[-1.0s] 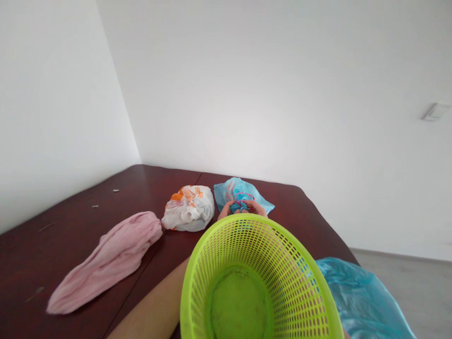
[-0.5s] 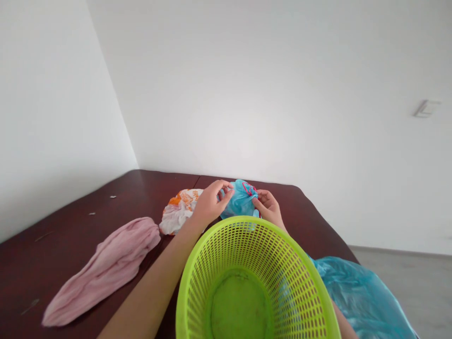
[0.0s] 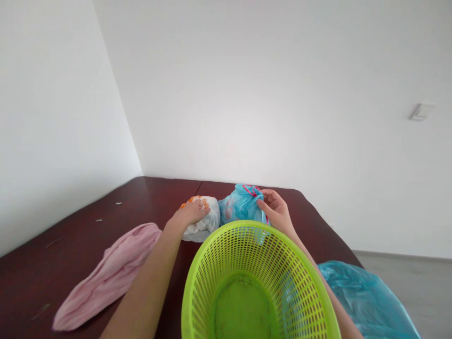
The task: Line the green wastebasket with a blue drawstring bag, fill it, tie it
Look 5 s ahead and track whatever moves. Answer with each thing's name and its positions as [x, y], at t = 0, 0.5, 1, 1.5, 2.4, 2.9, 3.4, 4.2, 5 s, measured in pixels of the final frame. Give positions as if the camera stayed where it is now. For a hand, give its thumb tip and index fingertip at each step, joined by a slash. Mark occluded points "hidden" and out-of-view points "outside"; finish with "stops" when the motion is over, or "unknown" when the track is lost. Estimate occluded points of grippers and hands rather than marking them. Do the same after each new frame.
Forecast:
blue drawstring bag: [242, 205] [244, 209] [244, 208] [244, 209] [244, 207] [245, 207] [250, 205] [250, 210] [248, 212]
white and orange plastic bag: [202, 218] [190, 218] stops
left hand: [209, 209]/[202, 204] [237, 199]/[238, 202] [243, 203]/[243, 198] [231, 193]/[231, 195] [204, 174]/[215, 184] [215, 176]/[218, 175] [214, 184]/[201, 159] [252, 207]/[240, 202] [245, 208]/[250, 204]
right hand: [257, 199]/[259, 194] [252, 203]/[253, 201] [251, 203]/[253, 208] [260, 197]/[263, 202] [285, 190]/[284, 197] [264, 195]/[268, 204] [294, 193]/[292, 205] [254, 208]/[252, 195] [249, 209]/[256, 210]

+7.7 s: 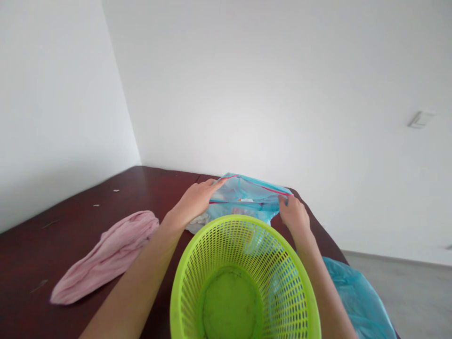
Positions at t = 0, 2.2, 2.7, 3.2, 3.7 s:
blue drawstring bag: [245, 198] [258, 191] [253, 201] [249, 212] [223, 228]
white and orange plastic bag: hidden [251, 205] [272, 187] [338, 185] [257, 192]
left hand: [206, 195]/[226, 180] [239, 207]/[229, 179] unknown

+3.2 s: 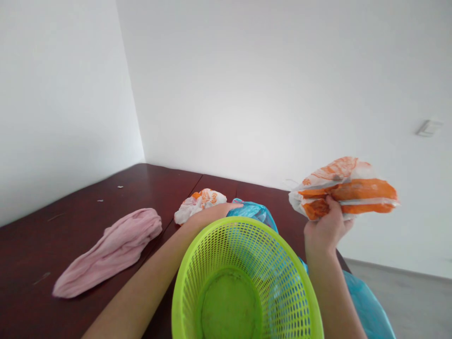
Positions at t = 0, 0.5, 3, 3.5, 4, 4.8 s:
blue drawstring bag: [253, 214] [230, 226] stops
white and orange plastic bag: [198, 205] [198, 205] [198, 205] [198, 205] [198, 205] [201, 214]
white and orange plastic bag: [344, 190] [263, 194] [237, 197] [248, 212] [216, 206] [208, 204]
left hand: [240, 222]/[248, 208] [247, 218]/[243, 174] [242, 200]/[236, 182] [258, 223]/[260, 200] [253, 219]/[255, 200] [216, 201]/[216, 197]
right hand: [324, 195]/[333, 192] [261, 198]/[261, 194] [241, 209]/[240, 207] unknown

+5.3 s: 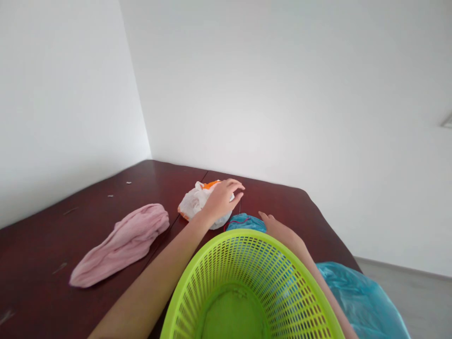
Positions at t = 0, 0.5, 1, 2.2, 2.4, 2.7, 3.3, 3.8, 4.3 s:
blue drawstring bag: [246, 223] [248, 224] [248, 207] [248, 200] [265, 202] [273, 205] [245, 211] [255, 202] [264, 198]
white and orange plastic bag: [213, 186] [224, 188] stops
left hand: [242, 194]/[245, 190] [245, 217]/[249, 219] [229, 178]/[232, 177] unknown
right hand: [258, 237]/[260, 214] [250, 226]/[255, 235] [268, 207]/[275, 212] [262, 201]/[266, 199] [301, 190]/[304, 193] [317, 198]/[321, 195] [265, 203]/[274, 178] [313, 185]/[311, 186] [314, 193]/[343, 176]

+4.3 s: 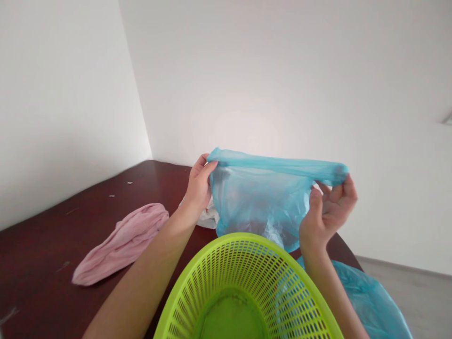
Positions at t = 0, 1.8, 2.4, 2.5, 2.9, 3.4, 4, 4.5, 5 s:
blue drawstring bag: [263, 196] [277, 217] [286, 211] [289, 213] [323, 219] outside outside outside [346, 318]
right hand: [313, 190]/[342, 173] [284, 190]/[291, 202] [307, 173]/[314, 187] [307, 172]/[314, 189] outside/[440, 184] outside outside outside [317, 315]/[318, 285]

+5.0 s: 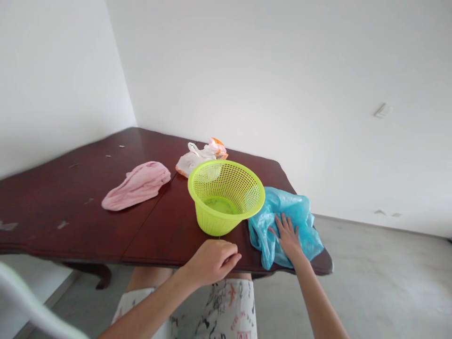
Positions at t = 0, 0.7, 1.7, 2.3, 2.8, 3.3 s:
blue drawstring bag: [285, 223] [276, 206] [276, 206] [276, 206] [276, 206] [283, 197]
left hand: [239, 256]/[228, 264] [217, 253]/[212, 261] [217, 252]/[212, 259] [219, 256]/[210, 265] [219, 256]/[212, 264] [262, 253]/[263, 226]
right hand: [271, 227]/[275, 215] [262, 206]/[266, 199] [262, 208]/[266, 201] [260, 208]/[266, 200] [259, 223]/[262, 214] [312, 195]/[311, 193]

